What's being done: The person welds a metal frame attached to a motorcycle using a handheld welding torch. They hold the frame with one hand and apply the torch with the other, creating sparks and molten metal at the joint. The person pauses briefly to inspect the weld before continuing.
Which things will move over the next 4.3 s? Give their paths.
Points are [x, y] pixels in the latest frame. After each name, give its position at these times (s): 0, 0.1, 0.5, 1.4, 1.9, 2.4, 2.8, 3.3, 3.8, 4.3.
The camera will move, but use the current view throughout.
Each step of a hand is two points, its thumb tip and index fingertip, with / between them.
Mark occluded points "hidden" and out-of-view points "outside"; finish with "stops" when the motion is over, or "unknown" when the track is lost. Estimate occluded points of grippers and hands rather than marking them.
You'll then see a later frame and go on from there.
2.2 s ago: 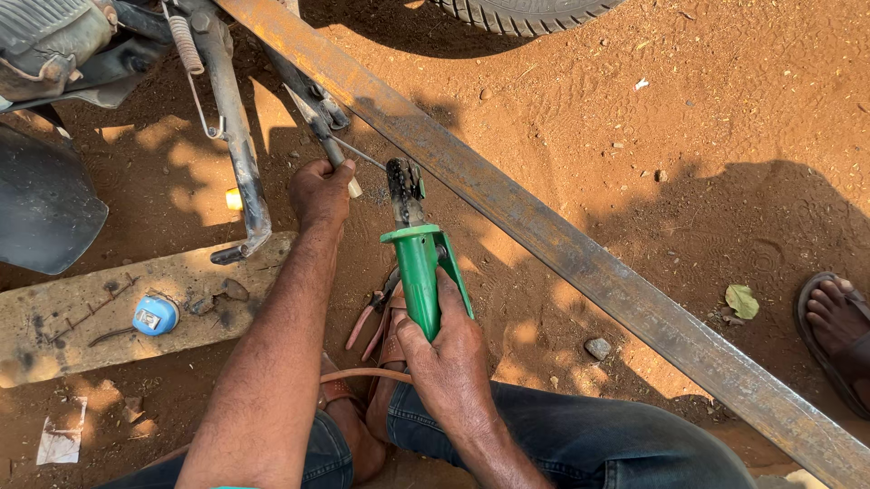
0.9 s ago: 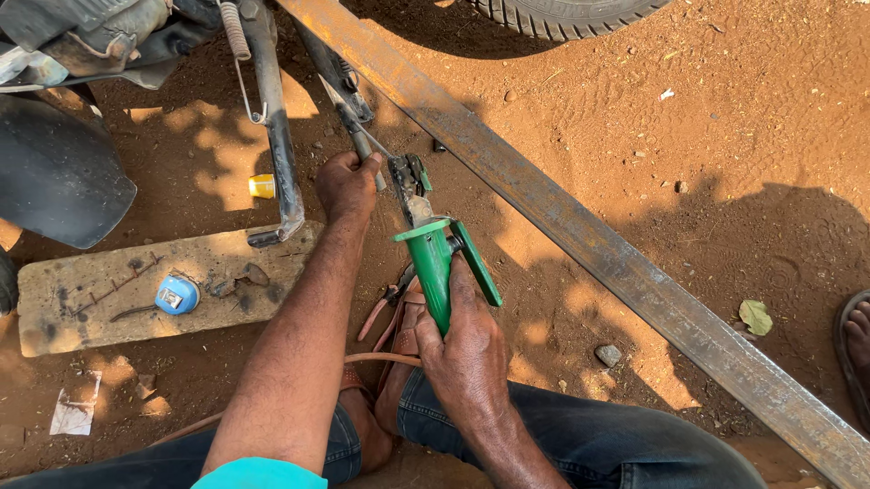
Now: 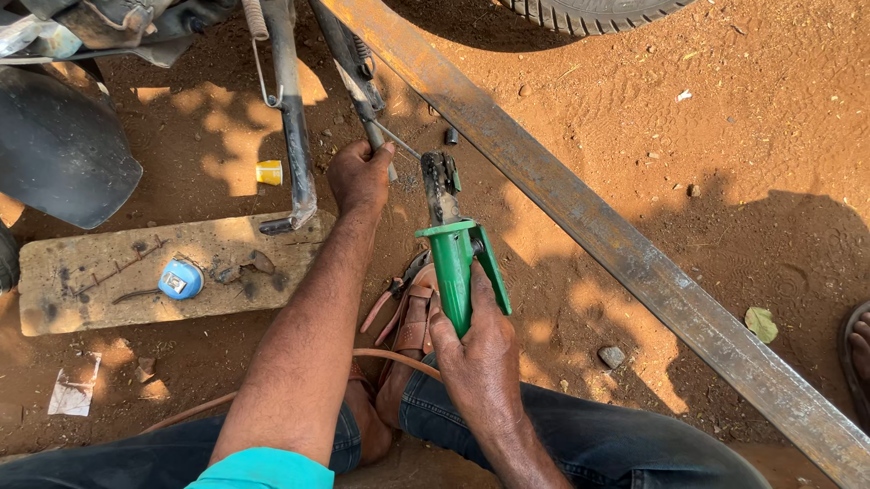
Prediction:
left hand: [388, 148]/[386, 158] [388, 148]/[383, 157] [384, 148]/[366, 149] [380, 148]/[378, 155] stops
right hand: [444, 313]/[477, 265] [446, 316]/[476, 267] [443, 316]/[474, 264] [438, 306]/[468, 261] [437, 310]/[465, 263] [436, 308]/[465, 261] [435, 311]/[465, 264] [438, 305]/[473, 260] [431, 311]/[460, 261] [425, 313]/[461, 268]

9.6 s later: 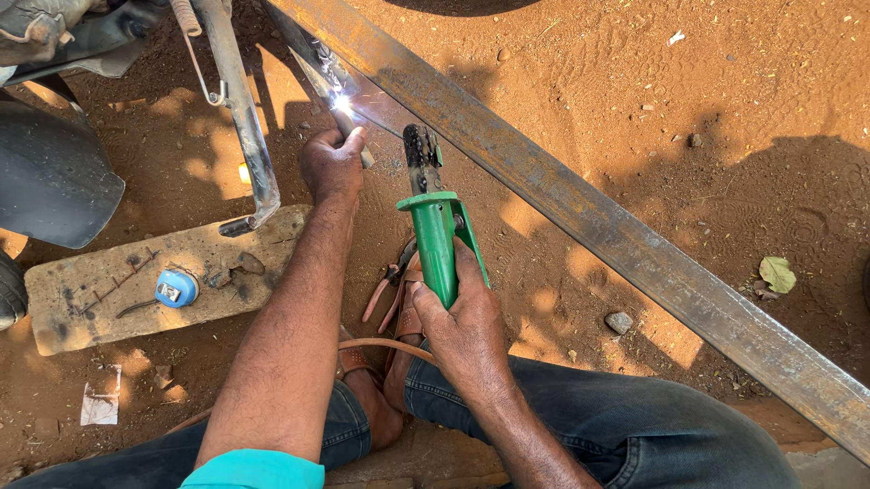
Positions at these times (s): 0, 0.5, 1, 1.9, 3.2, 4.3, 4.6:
green welding electrode holder: [432, 223] [436, 224] [413, 223] [440, 217] stops

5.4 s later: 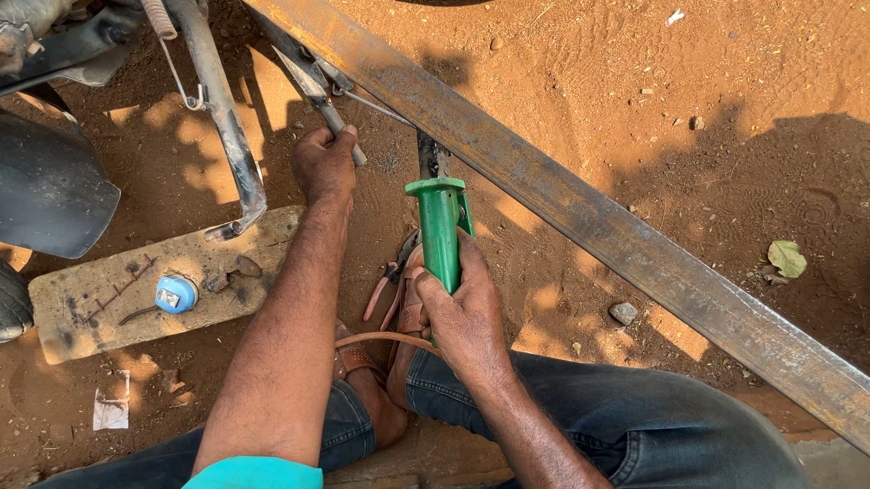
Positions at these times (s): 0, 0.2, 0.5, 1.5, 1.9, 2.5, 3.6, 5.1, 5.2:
green welding electrode holder: [438, 209] [437, 210] [442, 208] [496, 138] [505, 138] [521, 136] [507, 178] [468, 147] [468, 149]
left hand: [348, 131]/[352, 140] [348, 131]/[350, 139] [351, 133]/[352, 140] outside outside [254, 250]/[254, 219] [401, 212]/[375, 183] [451, 272]/[418, 208] [447, 270]/[418, 208]
right hand: [425, 278]/[452, 228] [426, 279]/[453, 230] [428, 274]/[454, 223] [498, 153]/[489, 168] [389, 80]/[387, 101] [527, 155]/[502, 163] [526, 224]/[536, 210] [489, 207]/[508, 133] [488, 208]/[506, 134]

